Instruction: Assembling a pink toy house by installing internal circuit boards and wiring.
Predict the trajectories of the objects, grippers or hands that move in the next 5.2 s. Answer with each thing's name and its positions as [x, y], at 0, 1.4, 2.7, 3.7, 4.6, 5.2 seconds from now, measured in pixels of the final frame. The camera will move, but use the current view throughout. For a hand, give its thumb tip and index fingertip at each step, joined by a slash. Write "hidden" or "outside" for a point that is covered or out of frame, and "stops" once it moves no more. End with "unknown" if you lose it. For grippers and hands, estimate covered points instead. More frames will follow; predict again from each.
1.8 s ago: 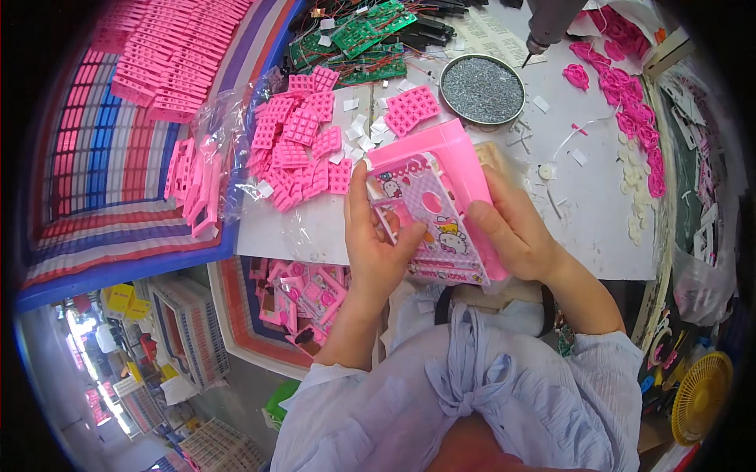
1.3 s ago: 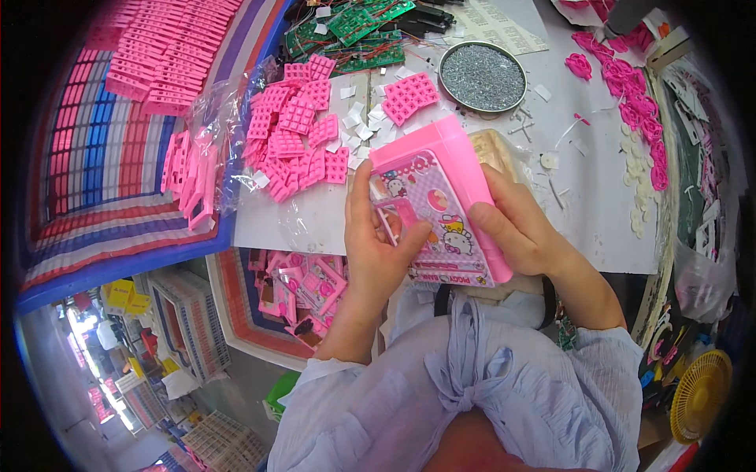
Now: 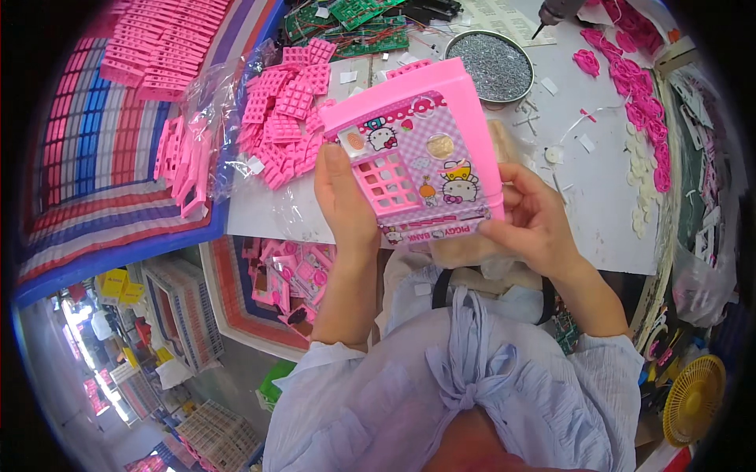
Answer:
pink plastic toy housing panel: [419, 153] [492, 187] [473, 188] [464, 192] stops
gray electric screwdriver: [560, 9] [560, 9] [560, 9] [560, 9] [560, 9] [631, 144]
left hand: [324, 145]/[357, 133] [410, 218]/[425, 197] [433, 235]/[445, 216] [457, 222]/[472, 204] [491, 72]/[482, 74] [496, 173]/[495, 167]
right hand: [484, 227]/[477, 167] [524, 158]/[510, 139] [630, 124]/[634, 123] [500, 207]/[503, 199] unknown

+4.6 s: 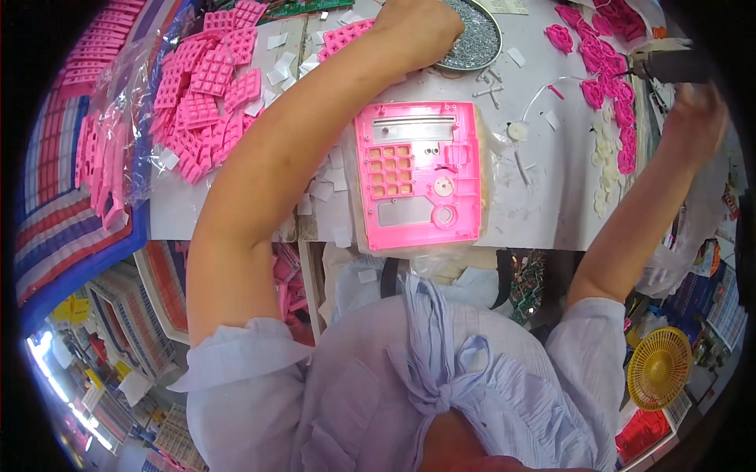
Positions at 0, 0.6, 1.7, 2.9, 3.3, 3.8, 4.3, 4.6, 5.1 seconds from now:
gray electric screwdriver: [676, 66] [653, 157] [571, 219] [657, 43] stops
pink button keypad: [357, 33] [357, 33] [357, 33] [310, 102] [300, 122] [252, 172] [352, 187] [370, 225] [389, 179]
pink button keypad: [334, 45] [334, 45] [334, 45] [333, 113] [347, 100] [326, 29] [341, 27] stops
left hand: [444, 35]/[433, 37] [451, 152]/[451, 145] [433, 208]/[432, 198] [294, 102]/[301, 103] [257, 120]/[288, 106] [236, 153]/[260, 169] [308, 164]/[339, 177] [355, 185]/[376, 204] [341, 211]/[344, 216]

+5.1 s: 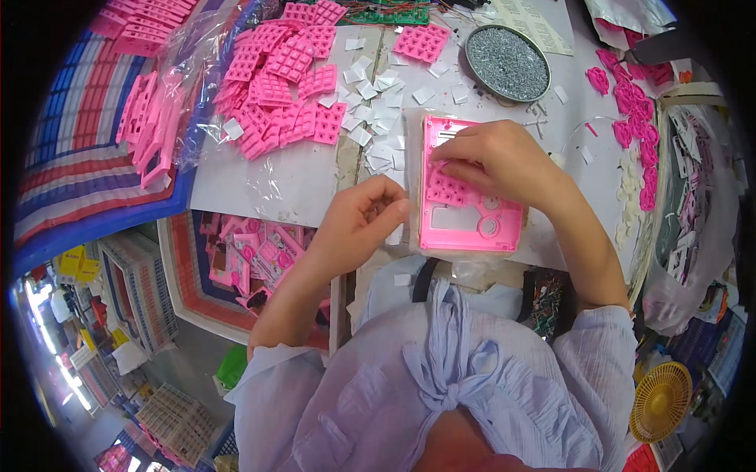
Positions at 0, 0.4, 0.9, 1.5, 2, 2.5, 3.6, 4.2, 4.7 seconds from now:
brown-backed wired circuit board: hidden hidden outside outside [358, 28] [333, 123] [447, 197] [404, 171] [505, 273]
left hand: [401, 207]/[400, 212] [377, 188]/[377, 191] outside [409, 1]/[401, 2] [319, 96]/[300, 68] [337, 139]/[349, 112] [394, 195]/[414, 149] [369, 177]/[387, 148] [458, 277]/[473, 261]
right hand: [453, 174]/[445, 162] [453, 231]/[441, 167] [441, 261]/[435, 180] [504, 194]/[489, 130] [391, 37]/[384, 28] [476, 82]/[458, 76] [463, 114]/[450, 139] [554, 163]/[523, 164] [517, 313]/[509, 255]

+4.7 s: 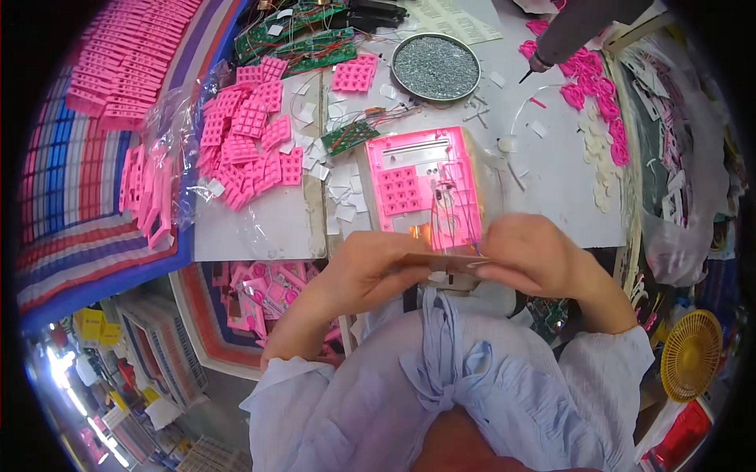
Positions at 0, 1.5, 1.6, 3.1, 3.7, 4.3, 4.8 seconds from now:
gray electric screwdriver: [579, 26] [579, 26] [579, 26] [579, 26] [548, 47] [490, 150] [503, 126]
brown-backed wired circuit board: [443, 261] [406, 190] stops
left hand: [421, 277]/[431, 260] [405, 255]/[401, 210] [406, 255]/[402, 210] [408, 170]/[403, 164] [420, 208]/[414, 206] [428, 223]/[421, 214] [409, 208]/[399, 208]
right hand: [492, 300]/[471, 247] [420, 189]/[407, 140] [423, 202]/[408, 158] [433, 238]/[417, 201] [553, 46]/[530, 1] [447, 201]/[450, 146] [440, 165]/[436, 128]

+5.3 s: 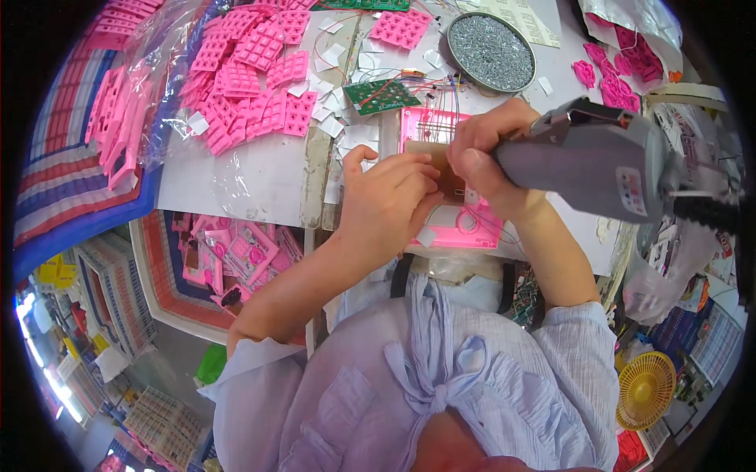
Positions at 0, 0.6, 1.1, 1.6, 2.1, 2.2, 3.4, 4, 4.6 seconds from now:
gray electric screwdriver: [585, 163] [616, 201] [562, 231] [607, 211] [555, 108] [542, 112] hidden [655, 63] [655, 63]
left hand: [432, 197]/[429, 190] [436, 205]/[427, 200] [404, 199]/[391, 204] [422, 212]/[419, 201] [402, 213]/[394, 203] [408, 224]/[400, 213] [417, 214]/[416, 209] [408, 218]/[408, 214] [415, 215]/[418, 206]
right hand: [456, 149]/[473, 127] [514, 218]/[514, 165] [429, 217]/[456, 208] [489, 240]/[487, 180] [405, 134]/[422, 118] [395, 139]/[416, 126] [444, 209]/[437, 199] [443, 206]/[437, 187] [444, 204]/[440, 185]

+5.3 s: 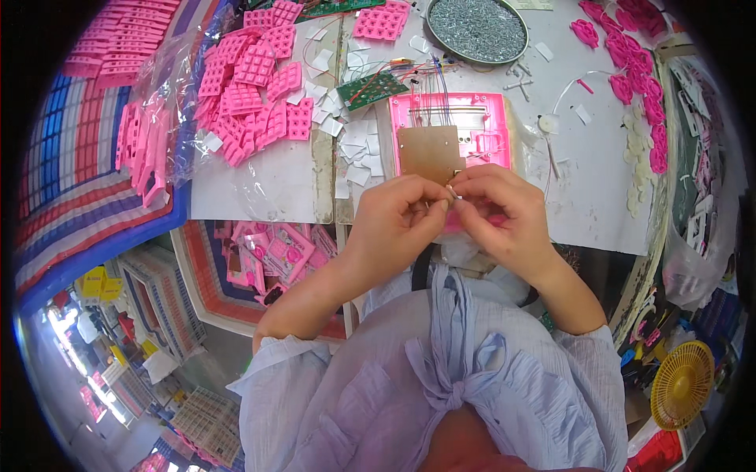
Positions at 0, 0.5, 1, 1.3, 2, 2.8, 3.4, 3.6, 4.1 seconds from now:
left hand: [439, 203]/[442, 201] [439, 202]/[444, 207] [432, 203]/[435, 197] [431, 191]/[437, 189] [418, 197]/[421, 192] [400, 195]/[371, 163] [379, 162]/[382, 145] [384, 171]/[397, 156] [398, 194]/[411, 177]
right hand: [460, 207]/[459, 192] [456, 217]/[455, 202] [456, 213]/[461, 203] [445, 222]/[447, 206] [437, 217]/[435, 201] [451, 235]/[438, 209] [442, 222]/[431, 200] [442, 221]/[428, 195] [451, 242]/[433, 204]

